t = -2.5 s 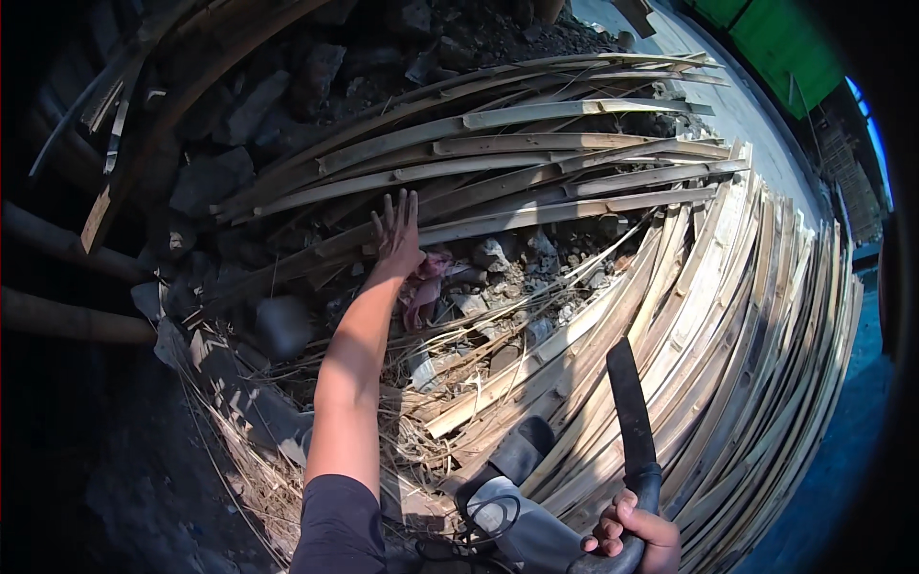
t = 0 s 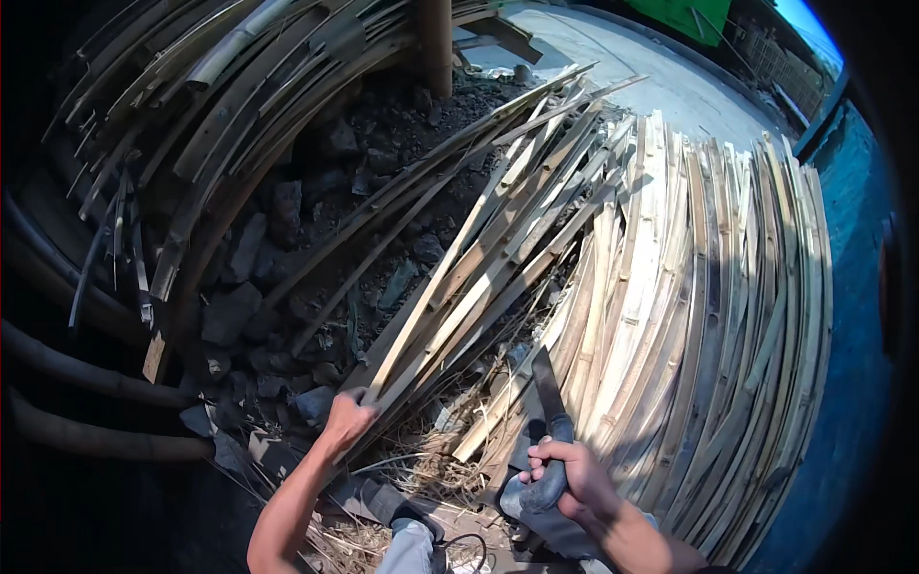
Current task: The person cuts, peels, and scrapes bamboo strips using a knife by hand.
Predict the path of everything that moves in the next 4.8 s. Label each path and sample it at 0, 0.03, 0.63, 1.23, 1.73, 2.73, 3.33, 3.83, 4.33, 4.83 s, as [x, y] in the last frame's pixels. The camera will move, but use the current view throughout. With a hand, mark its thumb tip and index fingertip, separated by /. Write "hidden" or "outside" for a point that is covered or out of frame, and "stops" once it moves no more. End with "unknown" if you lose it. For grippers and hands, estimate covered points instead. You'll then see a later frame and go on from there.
long knife with black handle: [553, 412] [557, 414] [550, 422] [467, 519] [469, 522] outside hidden outside outside outside
long pale split bamboo strip: [462, 241] [465, 243] [605, 469] outside outside outside hidden hidden hidden hidden
left hand: [380, 392]/[376, 387] [377, 409]/[377, 408] outside unknown
right hand: [542, 445]/[548, 451] [541, 443]/[545, 450] [556, 378]/[523, 385] [466, 485]/[428, 490] [444, 498]/[437, 497] outside unknown

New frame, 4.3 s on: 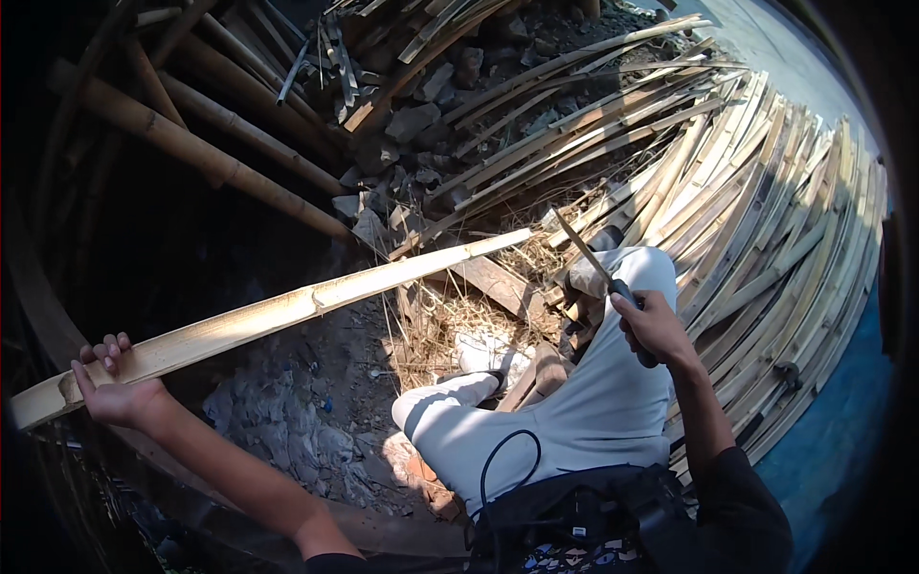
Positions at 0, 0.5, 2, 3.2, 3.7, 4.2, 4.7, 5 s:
long knife with black handle: [603, 274] [599, 213] [482, 287] [497, 298] [477, 287] [418, 156] [407, 128] [463, 245]
long pale split bamboo strip: [309, 300] [303, 261] [322, 182] [323, 196] [312, 204] [299, 179] [304, 167] [302, 178]
left hand: [78, 353]/[93, 343] [145, 220]/[168, 229] [183, 107]/[169, 122] [162, 132]/[150, 140] [161, 148]/[148, 157] [189, 107]/[176, 122] [218, 64]/[226, 88] [202, 81]/[205, 105]
right hand: [614, 294]/[624, 317] [607, 273]/[609, 281] [491, 312]/[508, 319] [511, 324]/[520, 323] [495, 322]/[512, 327] [430, 250]/[454, 265] [432, 184]/[452, 257] [472, 276]/[501, 303]

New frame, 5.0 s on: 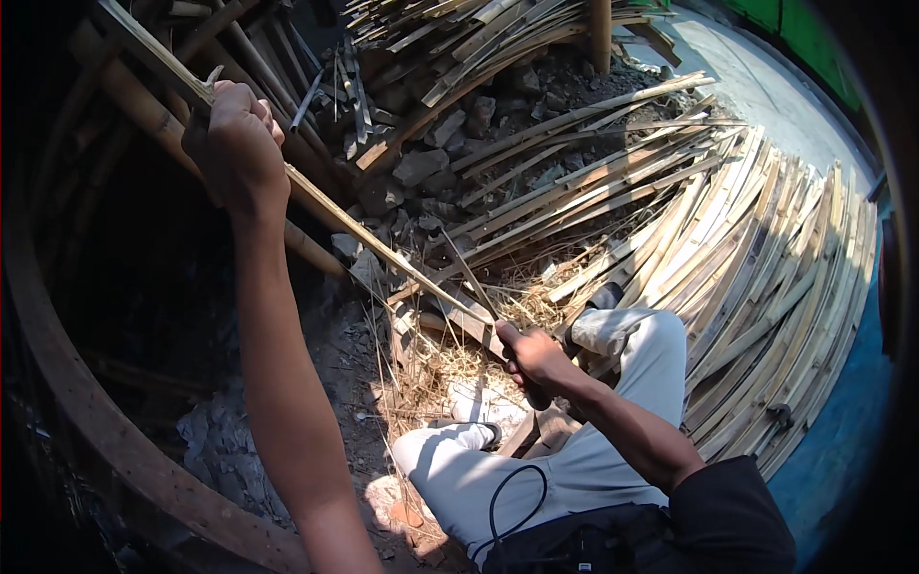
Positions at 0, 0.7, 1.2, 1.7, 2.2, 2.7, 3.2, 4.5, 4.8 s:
long knife with black handle: [485, 301] [406, 274] [398, 268] [406, 291] [358, 276] [347, 276] [336, 262] [475, 346] [424, 315]
long pale split bamboo strip: [345, 218] [350, 226] [349, 228] [332, 253] [329, 255] [319, 257] [340, 254] [339, 274] [332, 267]
left hand: [245, 82]/[246, 111] [239, 114]/[220, 126] [237, 129]/[212, 142] [205, 179]/[190, 180] [187, 189]/[173, 185] [193, 169]/[177, 178] [188, 177]/[172, 188] [195, 207]/[181, 209] [156, 177]/[163, 166]
right hand: [495, 333]/[518, 360] [444, 319]/[461, 361] [430, 306]/[448, 350] [432, 323]/[449, 366] [405, 325]/[439, 377] [406, 319]/[443, 372] [377, 328]/[420, 376] [481, 357]/[496, 389] [437, 360]/[465, 381]

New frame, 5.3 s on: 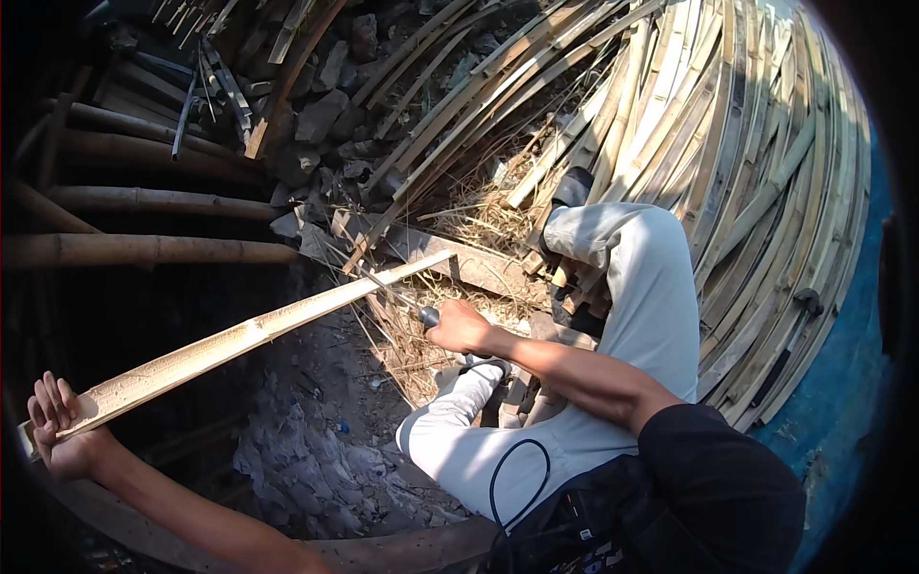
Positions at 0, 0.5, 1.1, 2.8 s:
long knife with black handle: [402, 298] [431, 293] [440, 288] [447, 276]
right hand: [441, 332]/[449, 332] [457, 318]/[466, 318] [473, 316]/[481, 317] [469, 308]/[477, 307]

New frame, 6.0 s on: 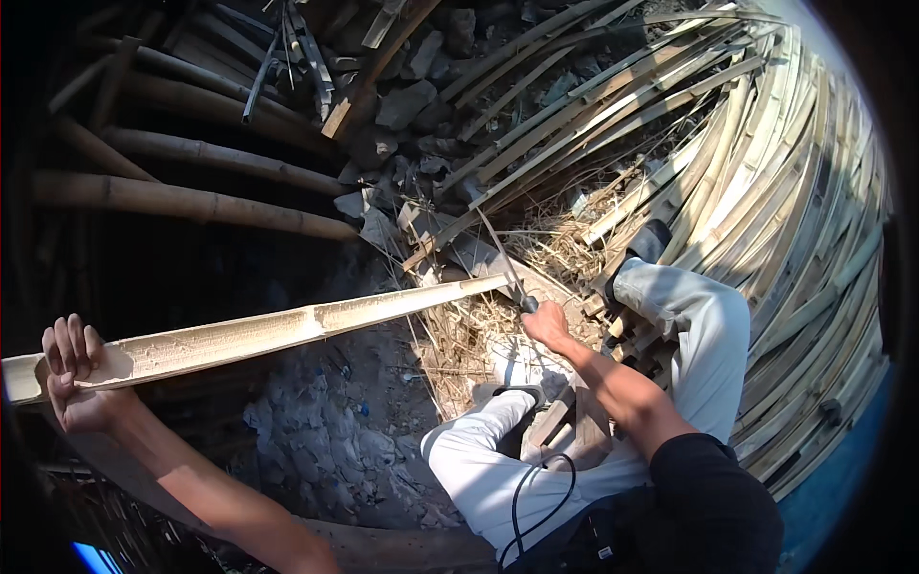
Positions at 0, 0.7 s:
long knife with black handle: [511, 273] [457, 50]
long pale split bamboo strip: [287, 327] [339, 371]
right hand: [525, 313]/[534, 317] [442, 272]/[494, 277]

